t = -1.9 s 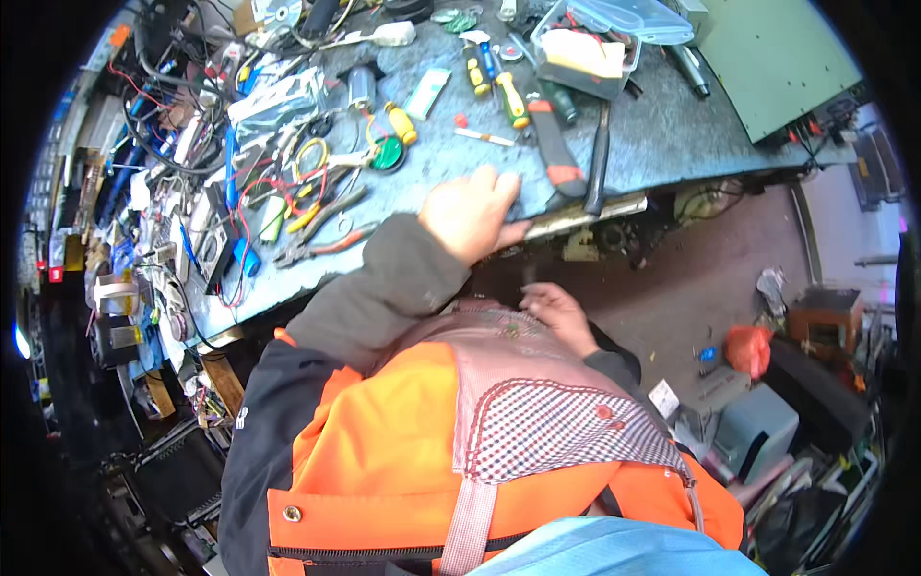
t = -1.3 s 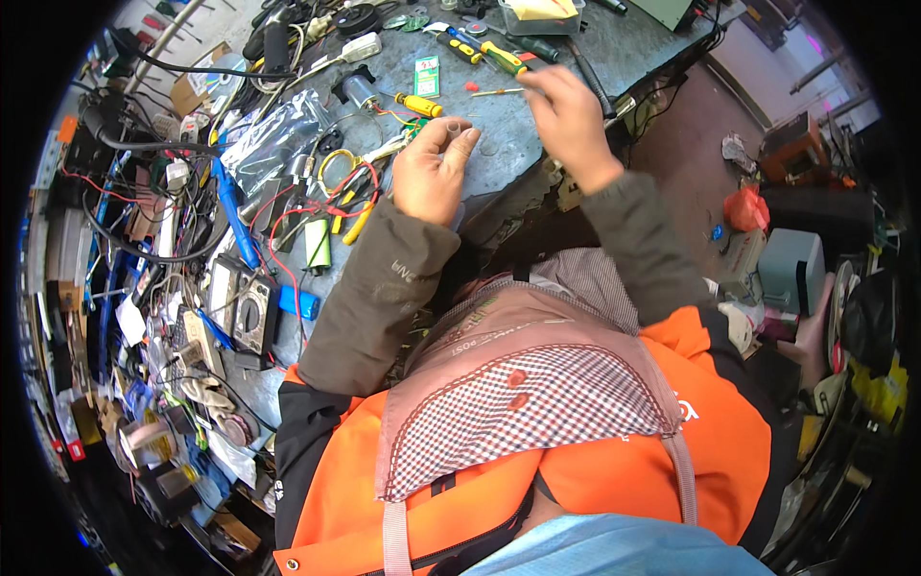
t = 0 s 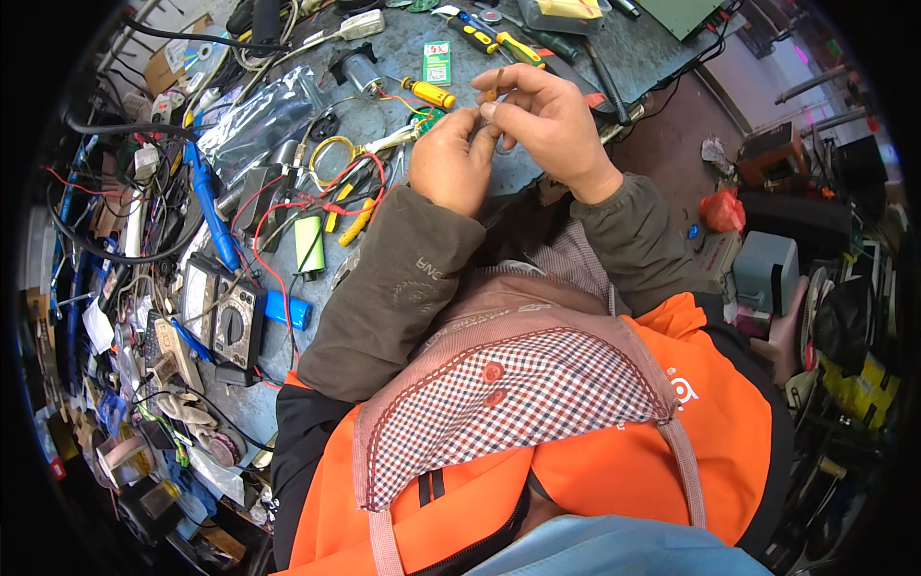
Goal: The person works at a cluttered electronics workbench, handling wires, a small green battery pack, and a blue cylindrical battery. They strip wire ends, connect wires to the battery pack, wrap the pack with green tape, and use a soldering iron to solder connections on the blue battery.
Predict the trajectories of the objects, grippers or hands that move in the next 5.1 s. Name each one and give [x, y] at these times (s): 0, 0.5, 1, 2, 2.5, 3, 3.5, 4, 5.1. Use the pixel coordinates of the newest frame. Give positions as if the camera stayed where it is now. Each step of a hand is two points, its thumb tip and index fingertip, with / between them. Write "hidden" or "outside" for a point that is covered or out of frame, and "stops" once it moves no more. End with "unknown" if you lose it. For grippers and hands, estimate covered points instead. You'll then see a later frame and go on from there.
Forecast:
small red cap: [485, 77] [485, 77] [485, 77] [485, 77] [485, 77] [487, 75] [479, 95] [479, 103] [484, 110]
right hand: [489, 108]/[476, 94] [488, 112]/[471, 102] [500, 109]/[503, 98] [486, 99]/[471, 91] [505, 66]/[493, 54] [489, 72]/[472, 62] [486, 99]/[477, 89] [490, 109]/[482, 96] outside

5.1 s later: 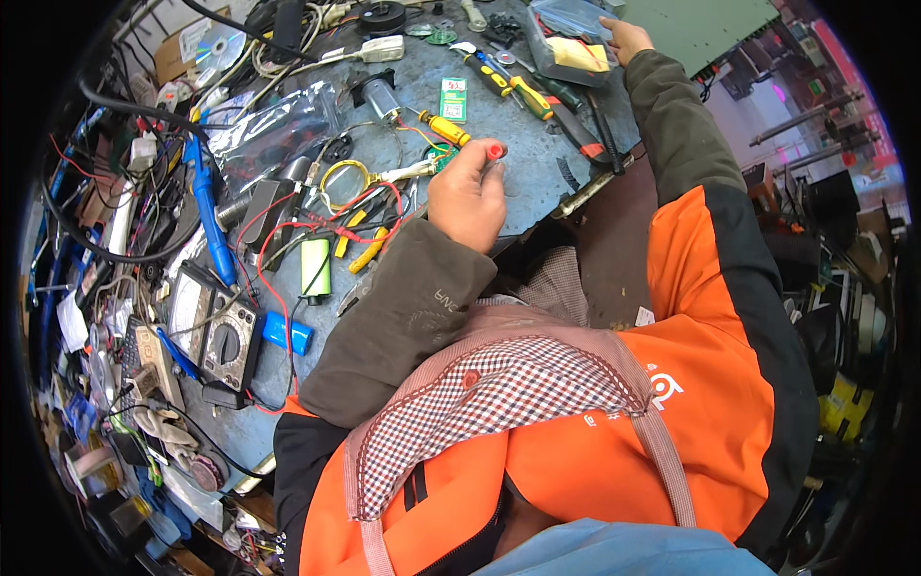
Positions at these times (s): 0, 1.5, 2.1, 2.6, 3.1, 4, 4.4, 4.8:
small red cap: [495, 151] [464, 129] [473, 129] [454, 133] [472, 148] hidden hidden [466, 171]
small clear tube: [488, 163] [468, 145] [471, 147] [453, 151] [465, 165] hidden hidden hidden
clear plastic storage box: [570, 52] [564, 53] [550, 46] [594, 95] [580, 203] [542, 206] [554, 208] [583, 271]
blue-rimmed clear box lid: [571, 17] [549, 29] [533, 29] [591, 79] [545, 177] [535, 168] [546, 163] [571, 188]
left hand: [498, 165]/[500, 149] [491, 153]/[481, 139] [496, 160]/[487, 147] [474, 149]/[475, 143] [490, 168]/[465, 144] [523, 120]/[470, 101] [507, 105]/[472, 101] [542, 180]/[485, 164]
right hand: [596, 15]/[604, 24] [539, 31]/[565, 23] [514, 45]/[532, 28] [589, 126]/[613, 80] [557, 237]/[588, 168] [563, 237]/[578, 168] [580, 218]/[574, 171] [647, 223]/[614, 179]

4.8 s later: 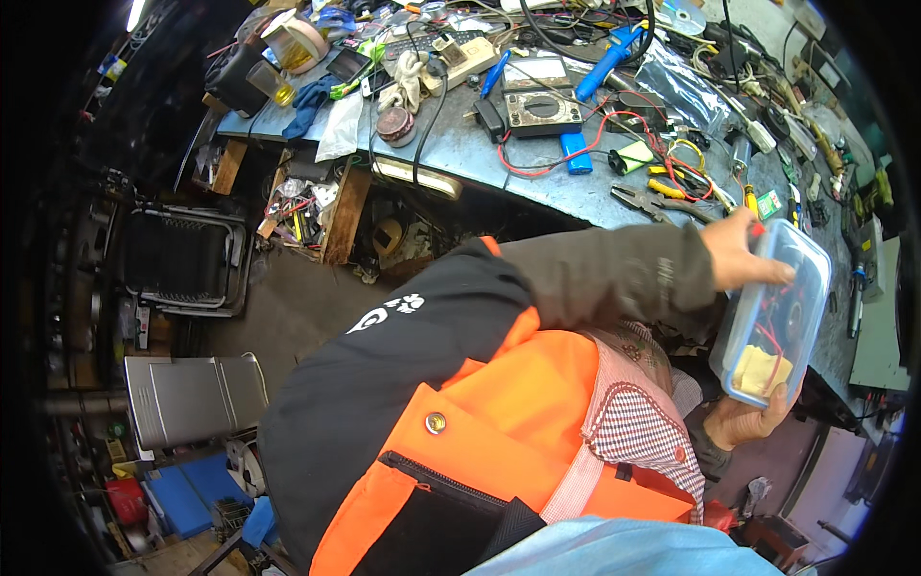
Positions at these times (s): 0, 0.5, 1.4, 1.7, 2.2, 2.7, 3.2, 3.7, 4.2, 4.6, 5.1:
small red cap: [755, 229] [398, 125] outside outside [321, 69] hidden hidden hidden hidden hidden hidden
clear plastic storage box: [770, 317] [522, 156] outside hidden hidden hidden hidden hidden hidden hidden hidden
blue-rimmed clear box lid: [780, 312] [522, 147] outside hidden hidden hidden hidden hidden hidden hidden hidden
red multimeter probe with lead: [679, 172] [679, 172] [679, 172] [679, 172] [679, 172] [679, 172] [679, 172] [683, 169] [645, 127] outside [730, 234]
left hand: [783, 274]/[760, 245] [403, 124]/[446, 124] outside outside [327, 75]/[320, 80] [321, 36]/[316, 31] [607, 150]/[614, 140] [663, 168]/[653, 147] [651, 119]/[636, 90] outside [720, 207]/[742, 187]
right hand: [786, 389]/[793, 351] [659, 208]/[655, 170] [541, 221]/[543, 209] [549, 217]/[551, 206] [547, 207]/[551, 202] [533, 203]/[538, 198] [689, 257]/[694, 255] [755, 266]/[756, 264] [739, 265]/[742, 264] [742, 269]/[745, 267] [725, 220]/[732, 197]

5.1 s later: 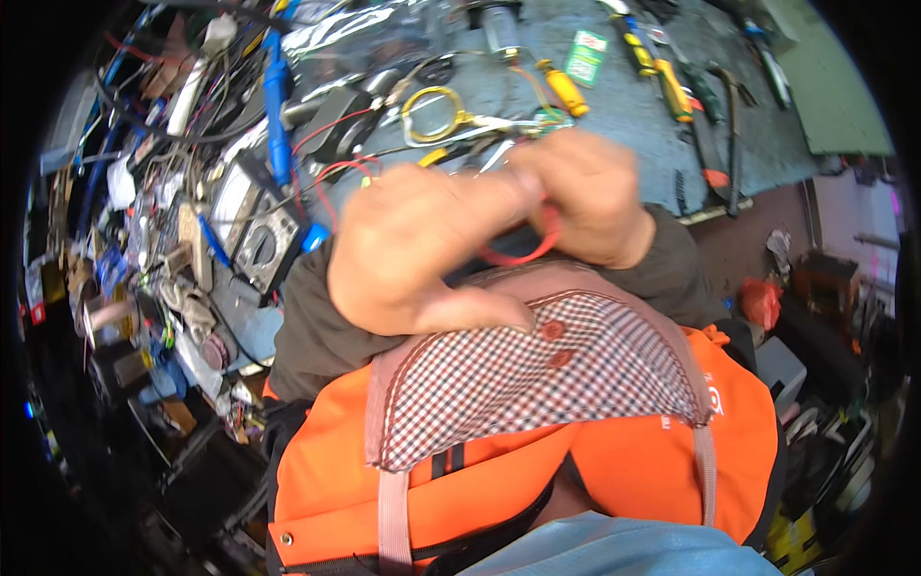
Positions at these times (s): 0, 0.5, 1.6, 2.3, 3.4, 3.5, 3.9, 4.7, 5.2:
red multimeter probe with lead: [544, 209] [605, 143] [615, 225] [623, 213] [596, 214] [598, 211] [604, 210] [591, 224] [590, 215]
black multimeter probe with lead: hidden hidden [602, 216] [607, 202] [579, 206] [581, 204] [587, 202] [573, 217] [568, 213]
left hand: [492, 231]/[500, 185] [361, 242]/[352, 212] [443, 281]/[440, 247] [419, 176]/[418, 138] [459, 186]/[458, 159] [437, 172]/[431, 145] [390, 191]/[370, 150] [385, 204]/[377, 152] [352, 253]/[349, 214]
right hand: [529, 179]/[512, 158] [549, 120]/[544, 98] [564, 224]/[558, 207] [558, 192]/[567, 181] [542, 194]/[550, 188] [542, 193]/[551, 186] [544, 193]/[553, 182] [543, 203]/[548, 194] [540, 204]/[548, 191]

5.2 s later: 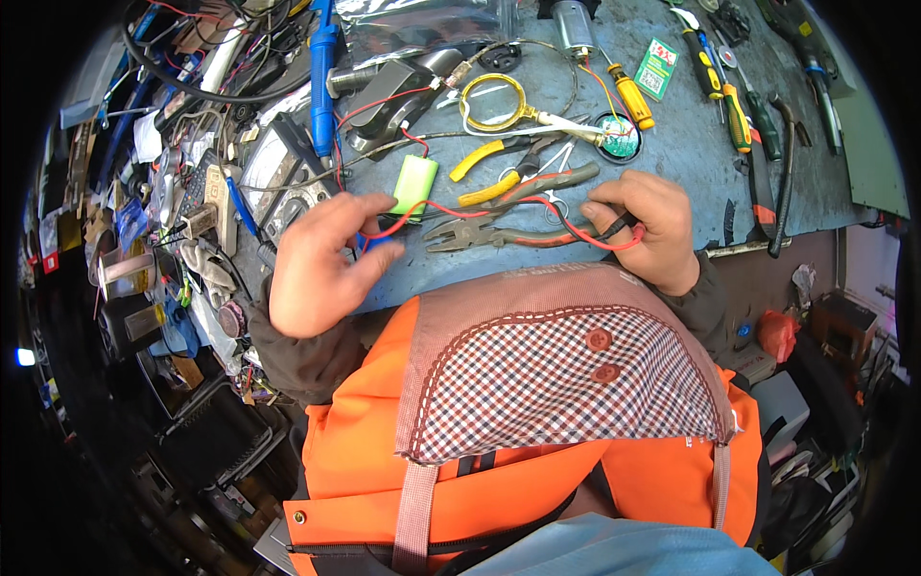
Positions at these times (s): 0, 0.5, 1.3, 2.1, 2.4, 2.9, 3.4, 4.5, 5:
red multimeter probe with lead: [638, 230] [658, 247] stops
black multimeter probe with lead: [616, 226] [638, 242] [628, 244] [637, 233] stops
left hand: [387, 243]/[388, 202] [388, 210]/[382, 186] [246, 195]/[239, 183] [456, 104]/[432, 81] [455, 107]/[435, 79] [471, 102]/[437, 46] [481, 111]/[456, 59] [477, 114]/[447, 66] [476, 117]/[446, 71]
right hand: [588, 212]/[598, 200] [605, 239]/[617, 207] [630, 266]/[633, 212] [570, 50]/[554, 19] [536, 40]/[530, 21] [479, 79]/[474, 59] [485, 87]/[484, 71] [485, 90]/[480, 72] [484, 94]/[479, 77]

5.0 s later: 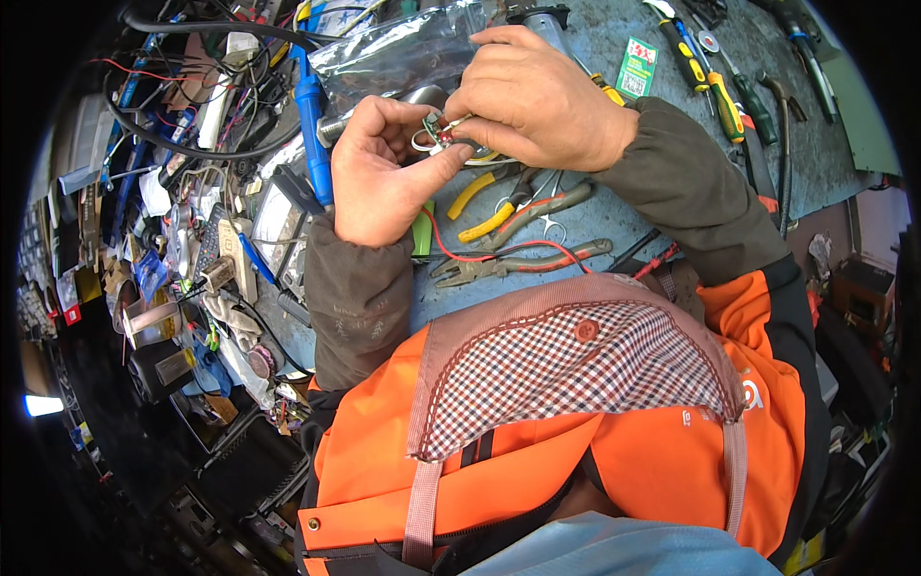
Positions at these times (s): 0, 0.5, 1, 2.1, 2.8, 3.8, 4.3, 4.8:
small green circuit board with wires: [436, 130] [435, 130] [417, 112] [451, 110] [456, 118] [453, 120] [466, 70] [460, 104]
left hand: [465, 153]/[428, 112] [462, 153]/[427, 116] [434, 132]/[405, 96] [437, 131]/[435, 113] [438, 135]/[434, 122] [431, 137]/[432, 122] [398, 126]/[387, 104] [451, 143]/[446, 113]
right hand: [468, 130]/[460, 115] [466, 136]/[462, 119] [489, 90]/[480, 74] [467, 133]/[433, 101] [463, 147]/[426, 110] [458, 148]/[428, 110] [472, 89]/[449, 52] [471, 137]/[429, 85]

